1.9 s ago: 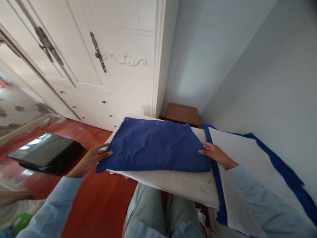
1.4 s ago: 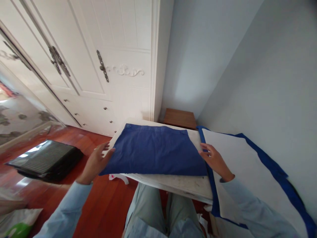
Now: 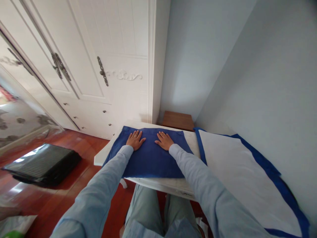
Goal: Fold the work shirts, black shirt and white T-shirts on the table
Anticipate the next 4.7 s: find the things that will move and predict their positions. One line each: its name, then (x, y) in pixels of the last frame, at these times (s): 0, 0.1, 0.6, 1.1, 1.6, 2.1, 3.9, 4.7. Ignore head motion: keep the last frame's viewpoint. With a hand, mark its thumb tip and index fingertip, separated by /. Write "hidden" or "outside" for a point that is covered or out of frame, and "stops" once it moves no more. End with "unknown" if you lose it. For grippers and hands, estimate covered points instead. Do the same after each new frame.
blue work shirt with reflective stripes: (150, 155) (150, 155) (150, 155) (150, 160) (154, 161) (152, 161) (140, 161) (166, 162)
left hand: (145, 138)/(142, 131) (145, 138)/(141, 132) (146, 137)/(144, 132) (110, 153)/(107, 151) (100, 163)/(99, 166) (91, 170)/(93, 171) (94, 164)/(93, 164) (127, 140)/(126, 138)
right hand: (154, 141)/(157, 134) (162, 141)/(164, 134) (174, 150)/(176, 142) (178, 180)/(179, 165) (193, 194)/(192, 200) (193, 191)/(184, 199) (168, 139)/(169, 141) (191, 136)/(187, 133)

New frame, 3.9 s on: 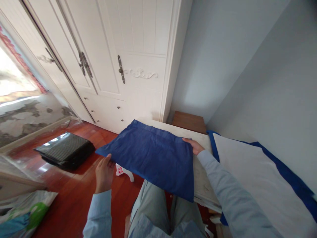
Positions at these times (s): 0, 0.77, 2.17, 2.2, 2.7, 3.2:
blue work shirt with reflective stripes: (155, 157) (179, 160) (244, 185) (243, 185) (247, 184) (249, 186)
left hand: (112, 155)/(111, 155) (142, 136)/(141, 134) (216, 128)/(215, 128) (216, 128)/(214, 128) (237, 155)/(233, 146) (235, 159)/(231, 152)
right hand: (181, 139)/(181, 141) (208, 138)/(204, 135) outside/(313, 222) outside/(313, 222) (314, 210)/(305, 206) (309, 221)/(307, 220)

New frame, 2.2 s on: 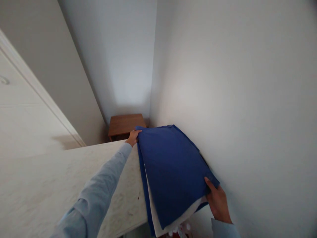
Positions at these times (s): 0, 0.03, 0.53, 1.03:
left hand: (142, 129)/(142, 129) (142, 129)/(141, 129) (159, 150)/(157, 142) (157, 157)/(155, 149)
right hand: (205, 177)/(205, 175) (206, 178)/(205, 175) (200, 173)/(199, 168) (200, 184)/(202, 178)

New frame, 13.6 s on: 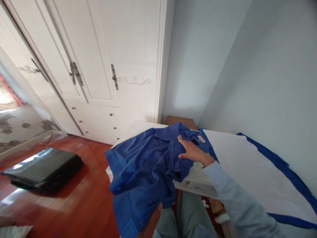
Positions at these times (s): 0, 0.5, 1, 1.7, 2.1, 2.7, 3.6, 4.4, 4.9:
blue work shirt with reflective stripes: (149, 169) (147, 155) (146, 147) (162, 146) (159, 147) (148, 141) (136, 149) (133, 131) (132, 145)
right hand: (180, 156)/(175, 141) (189, 81)/(189, 80) (187, 129)/(189, 129) (214, 152)/(218, 155) (205, 146)/(205, 146) (175, 123)/(176, 122) (164, 138)/(156, 129) (152, 80)/(149, 80) (142, 100)/(139, 100)

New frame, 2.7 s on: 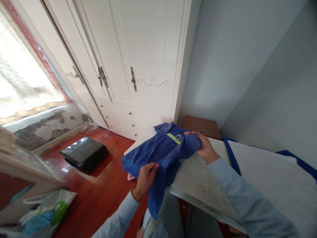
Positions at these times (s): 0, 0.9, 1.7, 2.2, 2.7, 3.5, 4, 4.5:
blue work shirt with reflective stripes: (161, 155) (151, 156) (149, 140) (147, 152) (146, 153) (142, 150) stops
left hand: (159, 165)/(160, 171) (142, 173)/(123, 159) unknown
right hand: (192, 135)/(193, 134) (179, 145)/(172, 134) (170, 85)/(167, 84) (159, 105)/(156, 104) (168, 130)/(165, 125) (152, 133)/(152, 133) (151, 128)/(150, 129) (154, 130)/(151, 127)

